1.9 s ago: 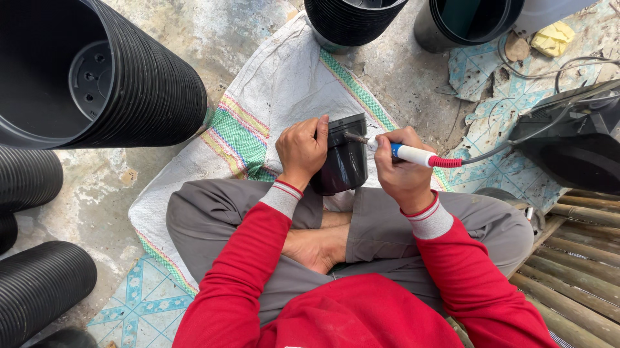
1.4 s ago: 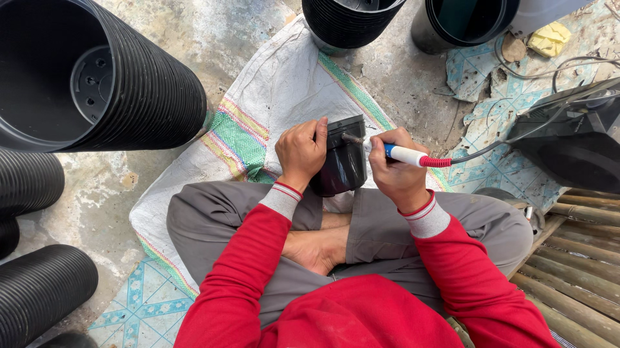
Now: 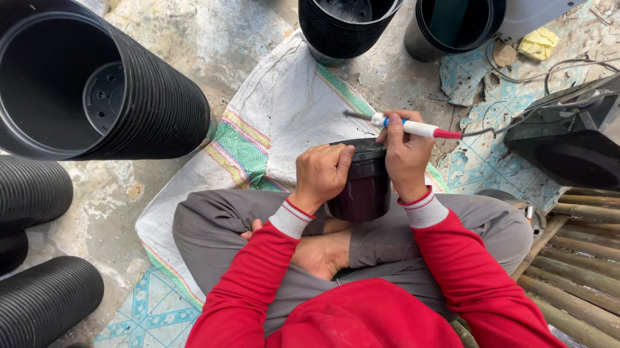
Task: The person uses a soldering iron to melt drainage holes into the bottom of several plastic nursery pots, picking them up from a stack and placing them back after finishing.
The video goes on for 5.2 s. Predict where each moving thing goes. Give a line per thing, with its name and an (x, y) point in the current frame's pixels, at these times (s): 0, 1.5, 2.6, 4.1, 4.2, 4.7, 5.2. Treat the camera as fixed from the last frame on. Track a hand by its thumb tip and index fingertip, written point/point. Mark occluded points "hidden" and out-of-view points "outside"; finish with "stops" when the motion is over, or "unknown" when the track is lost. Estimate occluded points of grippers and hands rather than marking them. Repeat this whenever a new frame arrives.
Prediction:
white and blue soldering iron: (409, 127) (406, 156) (389, 149) (403, 131) (419, 136) (409, 153) (404, 154)
glossy black plastic pot: (358, 184) (334, 167) (334, 167) (357, 185) (347, 174) (334, 159) (334, 160)
dusty black plastic pot: (360, 145) (338, 127) (337, 126) (357, 147) (351, 134) (334, 119) (333, 120)
left hand: (354, 145)/(345, 155) (322, 125)/(315, 141) (322, 127)/(314, 143) (338, 145)/(327, 161) (328, 138)/(319, 155) (315, 122)/(305, 140) (315, 121)/(305, 142)
right hand: (393, 116)/(389, 115) (383, 142)/(381, 145) (363, 138)/(367, 143) (382, 124)/(383, 118) (395, 124)/(397, 118) (388, 141)/(387, 141) (382, 141)/(382, 141)

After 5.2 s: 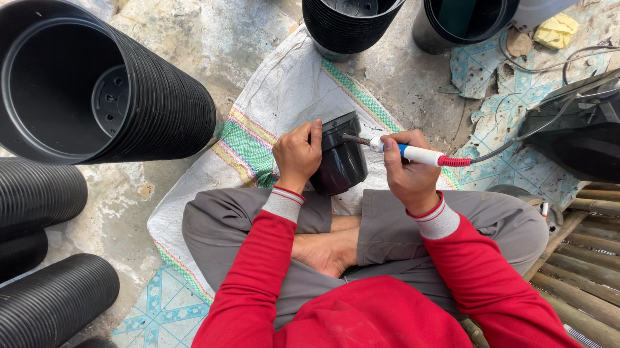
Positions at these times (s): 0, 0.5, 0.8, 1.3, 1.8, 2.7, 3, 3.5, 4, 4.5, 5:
white and blue soldering iron: (411, 153) (403, 148) (402, 147) (400, 145) (394, 146) (478, 121) (482, 120) (480, 127) (483, 122) (473, 114) (477, 114)
glossy black plastic pot: (339, 159) (338, 160) (339, 161) (339, 160) (339, 159) (310, 174) (177, 99) hidden hidden hidden hidden
dusty black plastic pot: (338, 119) (338, 119) (339, 118) (339, 117) (338, 117) (318, 114) (257, 113) (21, 106) outside outside outside
left hand: (320, 120)/(310, 141) (320, 122)/(310, 142) (319, 122)/(310, 141) (319, 121)/(310, 142) (319, 121)/(310, 141) (266, 127)/(289, 121) (97, 214)/(110, 161) (98, 157)/(86, 153) (155, 127)/(141, 147) (371, 16)/outside (360, 27)/(351, 16)
right hand: (387, 140)/(387, 140) (377, 136)/(381, 140) (375, 135)/(380, 139) (373, 135)/(377, 138) (368, 135)/(374, 138) (458, 105)/(448, 107) (474, 105)/(463, 108) (476, 112)/(465, 115) (473, 106)/(461, 110) (466, 101)/(453, 104) (467, 100)/(453, 103)

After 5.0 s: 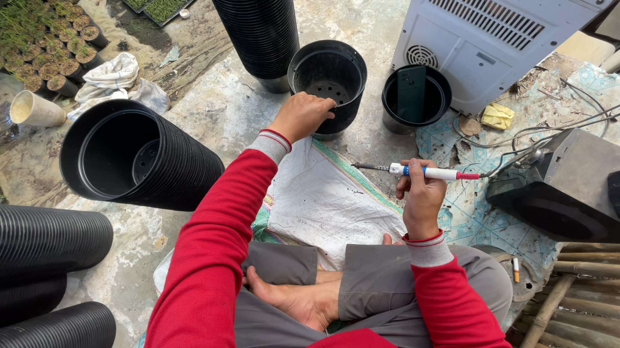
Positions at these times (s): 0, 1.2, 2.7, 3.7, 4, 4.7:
white and blue soldering iron: (424, 172) (470, 179) (396, 201) (386, 208) (381, 208) (374, 206)
dusty black plastic pot: (327, 77) hidden (333, 190) (337, 189) stops
glossy black plastic pot: hidden (353, 117) (327, 222) stops
left hand: (334, 115)/(328, 109) (309, 115)/(314, 110) (319, 187)/(318, 197) (323, 186)/(325, 194) stops
right hand: (414, 162)/(405, 165) (476, 171)/(464, 159) (377, 193)/(376, 194) (367, 200)/(367, 200) (362, 200)/(362, 201) (354, 198)/(356, 201)

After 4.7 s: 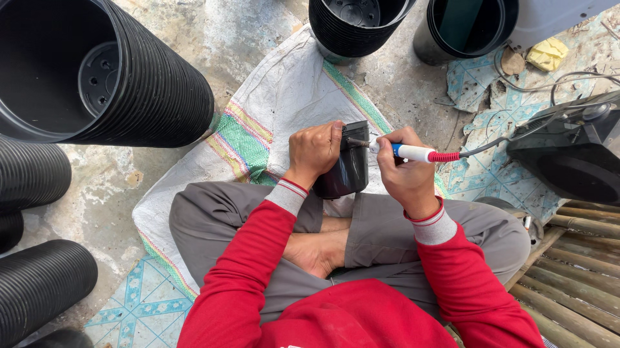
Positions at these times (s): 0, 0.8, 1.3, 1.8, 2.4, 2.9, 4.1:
white and blue soldering iron: (405, 152) (408, 157) (427, 122) (425, 128) (419, 157) (415, 155) (395, 151)
dusty black plastic pot: (355, 126) (353, 125) (360, 113) (372, 144) (345, 125) (345, 125) (339, 127)
glossy black plastic pot: (343, 166) (342, 166) (360, 166) (362, 182) (337, 166) stops
left hand: (339, 122)/(338, 131) (337, 121)/(337, 130) (291, 113)/(320, 136) (356, 137)/(350, 150) (332, 119)/(325, 136) (331, 119)/(323, 138) (323, 122)/(316, 140)
right hand: (381, 140)/(383, 143) (389, 143)/(391, 144) (430, 107)/(409, 106) (412, 116)/(408, 113) (399, 144)/(396, 145) (395, 144)/(393, 145) (371, 141)/(372, 144)

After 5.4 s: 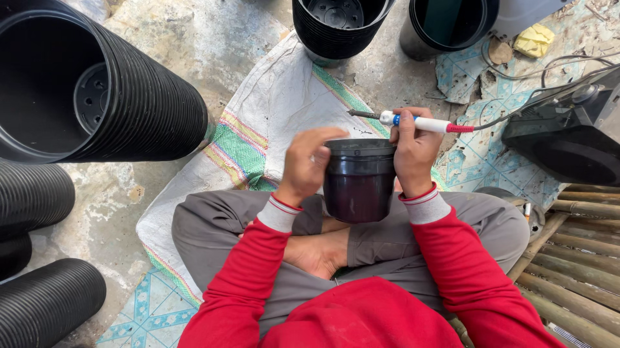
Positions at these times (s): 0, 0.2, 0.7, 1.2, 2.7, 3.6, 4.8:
white and blue soldering iron: (417, 122) (407, 123) (405, 156) (403, 158) (391, 151) (429, 148) (494, 123)
dusty black plastic pot: (360, 144) (358, 146) (337, 129) (336, 129) (339, 131) (335, 126) hidden
glossy black plastic pot: (359, 184) (354, 184) (335, 169) (336, 168) (334, 170) (333, 165) outside
left hand: (323, 146)/(333, 141) (332, 138)/(324, 158) (320, 125)/(313, 145) (320, 125)/(313, 147) (323, 128)/(316, 145) (317, 123)/(310, 144) outside
right hand: (406, 112)/(398, 113) (396, 114)/(393, 113) (385, 145)/(384, 145) (383, 147)/(380, 147) (369, 142)/(369, 145) (408, 134)/(406, 137) (486, 110)/(473, 117)

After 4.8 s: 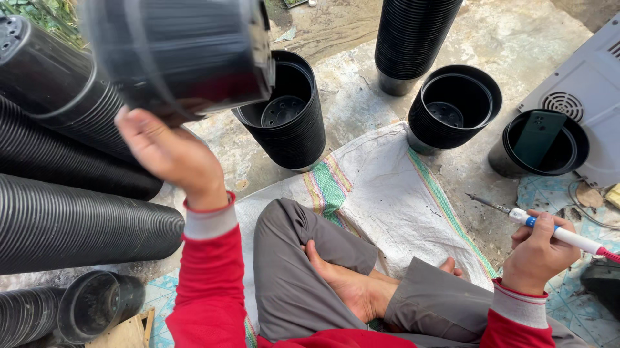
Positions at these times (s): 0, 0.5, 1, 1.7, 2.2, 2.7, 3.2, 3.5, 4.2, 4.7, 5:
white and blue soldering iron: (550, 229) (542, 223) (541, 219) (533, 218) (535, 219) (525, 219) (525, 216) (527, 220) (521, 217) stops
dusty black plastic pot: hidden (266, 79) (264, 73) (409, 166) (407, 200) (407, 195) stops
tall stack of black pots: (285, 116) (285, 116) (285, 116) (285, 116) (285, 116) (285, 116) (285, 116) (258, 87) (249, 84) stops
left hand: (143, 111)/(155, 93) (276, 117)/(273, 115) (275, 106)/(270, 108) (367, 153)/(369, 151) (408, 214)/(405, 207) (379, 185)/(382, 165) (277, 84)/(263, 97) (205, 68)/(218, 51) (177, 70)/(193, 36) (218, 106)/(221, 87) (231, 122)/(225, 103)
right hand: (544, 216)/(531, 219) (534, 206)/(521, 211) (531, 202)/(522, 205) (524, 204)/(515, 207) (526, 204)/(516, 205) (518, 203)/(508, 205) (516, 203)/(507, 205) (521, 205)/(512, 208) (512, 203)/(504, 206) stops

